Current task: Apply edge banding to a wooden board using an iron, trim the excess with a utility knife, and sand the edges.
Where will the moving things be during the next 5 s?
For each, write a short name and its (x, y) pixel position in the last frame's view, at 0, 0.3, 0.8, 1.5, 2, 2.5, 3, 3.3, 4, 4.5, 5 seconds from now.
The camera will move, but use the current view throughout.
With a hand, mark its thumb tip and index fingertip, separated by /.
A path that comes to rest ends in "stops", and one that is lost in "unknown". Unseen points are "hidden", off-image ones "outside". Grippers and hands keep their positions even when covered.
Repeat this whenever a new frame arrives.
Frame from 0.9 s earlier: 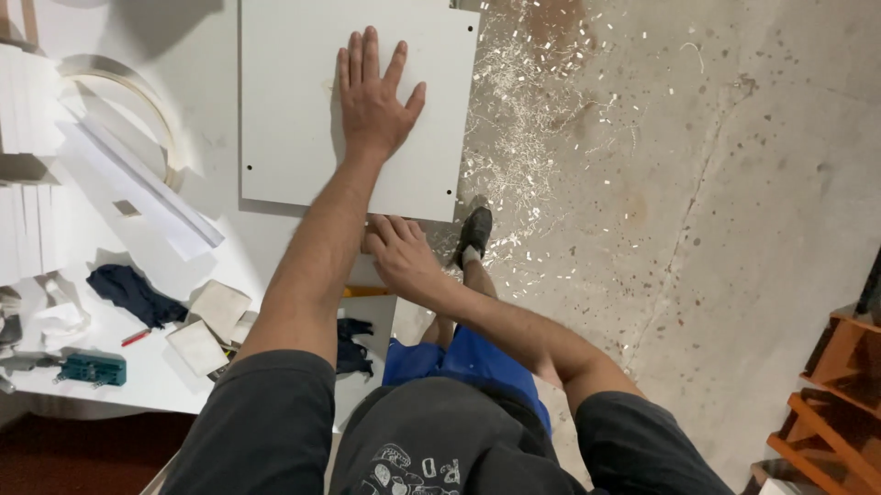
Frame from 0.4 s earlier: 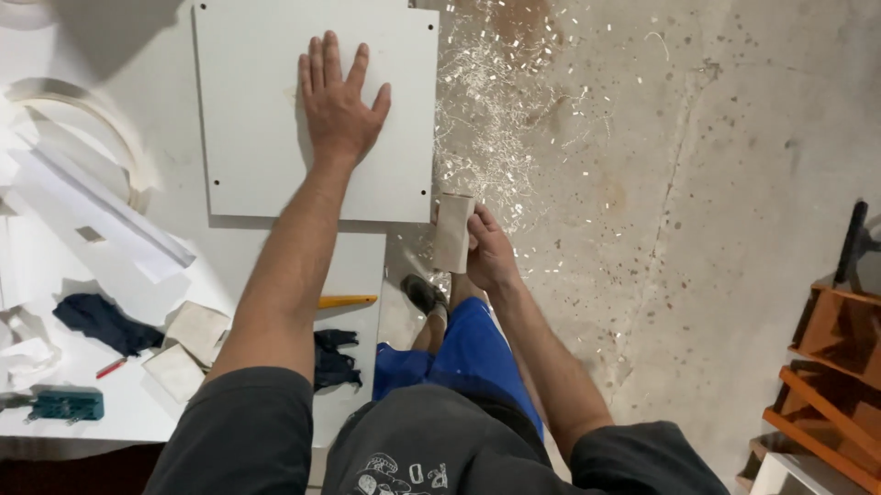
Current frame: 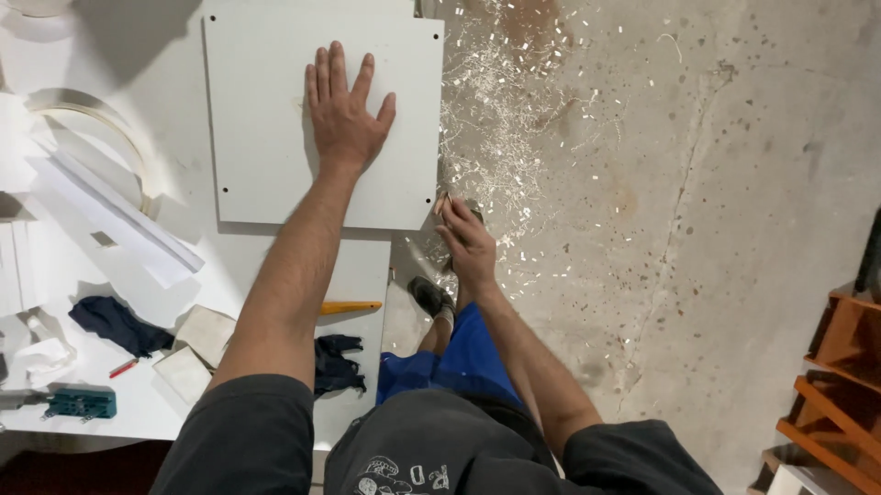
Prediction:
wooden sanding block: (443, 210) (438, 201) (431, 202) (440, 10) (442, 13) (441, 29) (365, 251) (365, 260) stops
yellow scraper knife: (344, 307) (344, 307) (344, 307) (344, 307) (344, 307) (344, 307) (344, 307) (366, 295) (418, 269) (419, 265) (425, 227)
right hand: (441, 229)/(446, 206) (435, 209)/(439, 187) (438, 194)/(437, 178) (439, 57)/(432, 35) (442, 69)/(440, 40) (434, 78)/(436, 60) (340, 281)/(327, 277) (322, 324)/(305, 313) (419, 264)/(415, 270) (418, 260)/(414, 271) (425, 221)/(423, 232)

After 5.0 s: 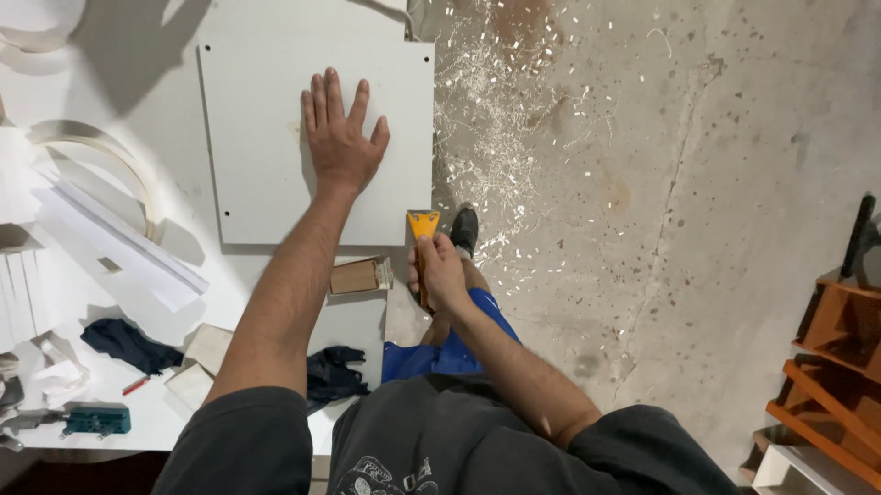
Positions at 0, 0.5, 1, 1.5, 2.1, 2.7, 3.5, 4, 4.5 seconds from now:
wooden sanding block: (359, 276) (359, 276) (359, 276) (359, 276) (359, 276) (345, 267) (450, 231) (435, 122) (437, 55)
yellow scraper knife: (423, 241) (427, 157) (439, 76) (503, 158) (416, 244) (337, 323) stops
left hand: (381, 118)/(363, 81) (383, 120)/(366, 84) (382, 117)/(367, 83) (476, 131)/(470, 121) (538, 216)/(527, 214) (268, 256)/(278, 266) (398, 123)/(378, 87) stops
right hand: (422, 234)/(420, 245) (430, 149)/(425, 156) (443, 69)/(438, 75) (509, 162)/(501, 155) (408, 319)/(408, 308) (344, 285)/(336, 268) (449, 246)/(451, 224) (436, 150)/(439, 125) (443, 101)/(435, 80)

